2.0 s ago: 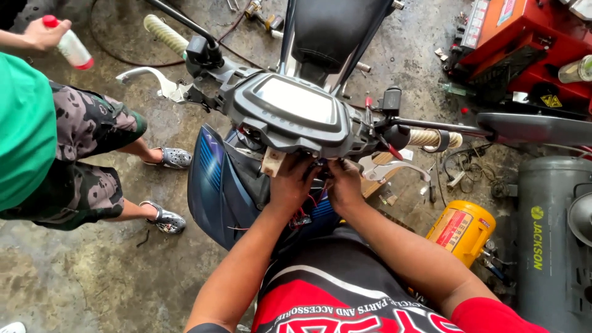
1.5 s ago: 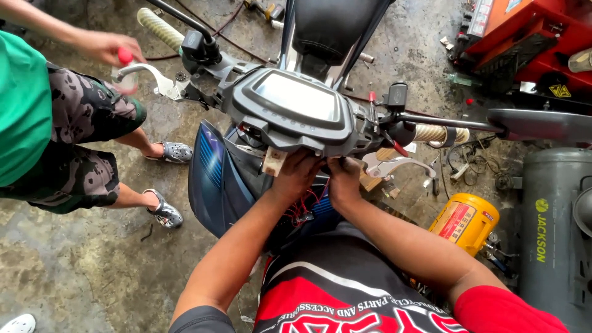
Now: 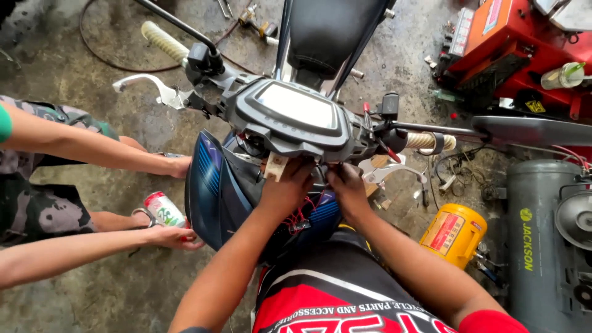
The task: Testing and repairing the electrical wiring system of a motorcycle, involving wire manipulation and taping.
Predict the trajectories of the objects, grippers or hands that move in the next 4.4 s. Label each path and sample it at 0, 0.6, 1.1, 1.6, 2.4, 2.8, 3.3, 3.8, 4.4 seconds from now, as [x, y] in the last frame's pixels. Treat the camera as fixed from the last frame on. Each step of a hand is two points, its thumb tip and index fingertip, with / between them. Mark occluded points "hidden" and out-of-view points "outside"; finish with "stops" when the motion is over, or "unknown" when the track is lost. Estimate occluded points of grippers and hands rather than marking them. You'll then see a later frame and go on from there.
blue motorcycle front fairing: [240, 205] [251, 218] [265, 211] [265, 204] [247, 215] [259, 217] [253, 214] stops
left hand: [317, 173]/[315, 159] [297, 266]/[292, 252] [275, 280]/[269, 272] [266, 277]/[260, 273] [309, 186]/[294, 177] [299, 180]/[295, 172] [291, 176]/[290, 169] [288, 171]/[281, 170] [274, 221]/[271, 206]
right hand: [327, 173]/[327, 173] [323, 242]/[320, 235] [330, 238]/[328, 230] [326, 234]/[327, 229] [327, 215]/[327, 212] [328, 217]/[328, 214] [344, 183]/[342, 175] [340, 163]/[336, 163] [334, 206]/[331, 201]

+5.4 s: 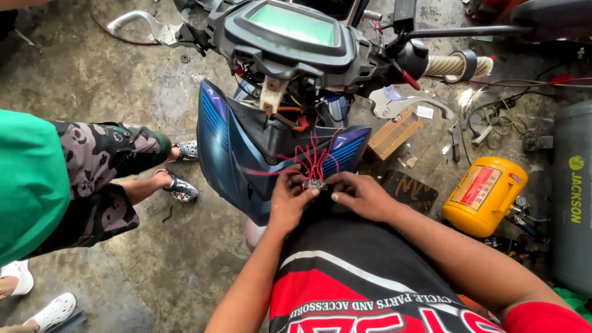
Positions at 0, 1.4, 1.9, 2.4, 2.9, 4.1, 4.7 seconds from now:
small electronic module with red wires: [314, 179] [319, 179] [318, 176] [317, 179] [314, 172] [306, 169] [300, 163]
left hand: [317, 191]/[300, 171] [309, 183]/[309, 173] [291, 194]/[289, 188] [278, 187]/[289, 184] [298, 173]/[305, 173] [287, 160]/[294, 158] [289, 156]/[290, 151]
right hand: [334, 196]/[328, 181] [330, 183]/[321, 169] [330, 180]/[324, 166] [328, 184]/[321, 169] [346, 180]/[339, 172] [294, 129]/[302, 120] [295, 127]/[307, 110]

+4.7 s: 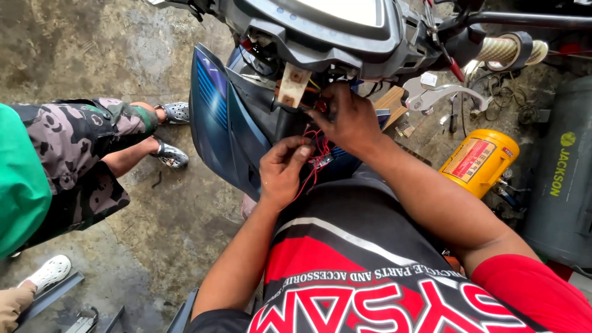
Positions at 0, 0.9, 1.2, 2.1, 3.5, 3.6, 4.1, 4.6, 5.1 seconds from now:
small electronic module with red wires: [319, 157] [330, 146] stops
left hand: [306, 146]/[307, 140] [337, 114]/[335, 100] [334, 108]/[333, 93] [321, 105]/[325, 99] [337, 111]/[338, 104] stops
right hand: [312, 112]/[328, 93] [340, 106]/[341, 97] [335, 108]/[335, 98] [345, 102]/[343, 100] [341, 103]/[338, 97] stops

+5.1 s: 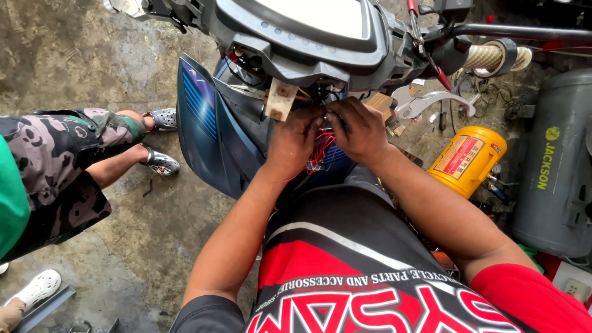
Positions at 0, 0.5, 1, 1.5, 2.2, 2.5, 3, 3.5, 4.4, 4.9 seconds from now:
left hand: [322, 118]/[326, 111] [321, 119]/[323, 113] [327, 114]/[333, 96] [324, 112]/[329, 100] [331, 113]/[326, 105] [326, 119]/[324, 111] [327, 113]/[334, 101] [327, 109]/[331, 100] [332, 111]/[336, 107] [335, 109]/[336, 105]
right hand: [329, 112]/[327, 107] [332, 111]/[333, 119] [332, 117]/[330, 119] [332, 112]/[337, 102] [335, 109]/[334, 111] [336, 107]/[333, 110] [338, 109]/[337, 116] [349, 125]/[355, 99] [345, 116]/[342, 120] [344, 112]/[345, 109]

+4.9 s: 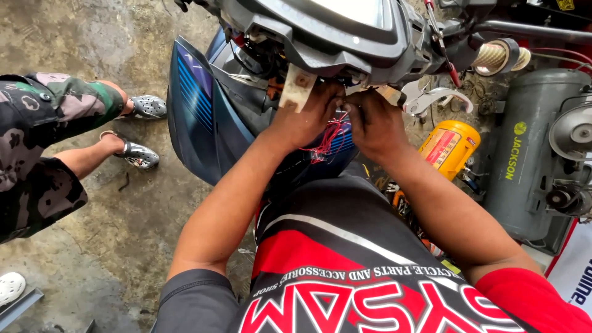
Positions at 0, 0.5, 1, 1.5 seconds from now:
right hand: [350, 105]/[349, 101] [344, 106]/[348, 114] [347, 110]/[351, 103] [345, 114]/[353, 120]

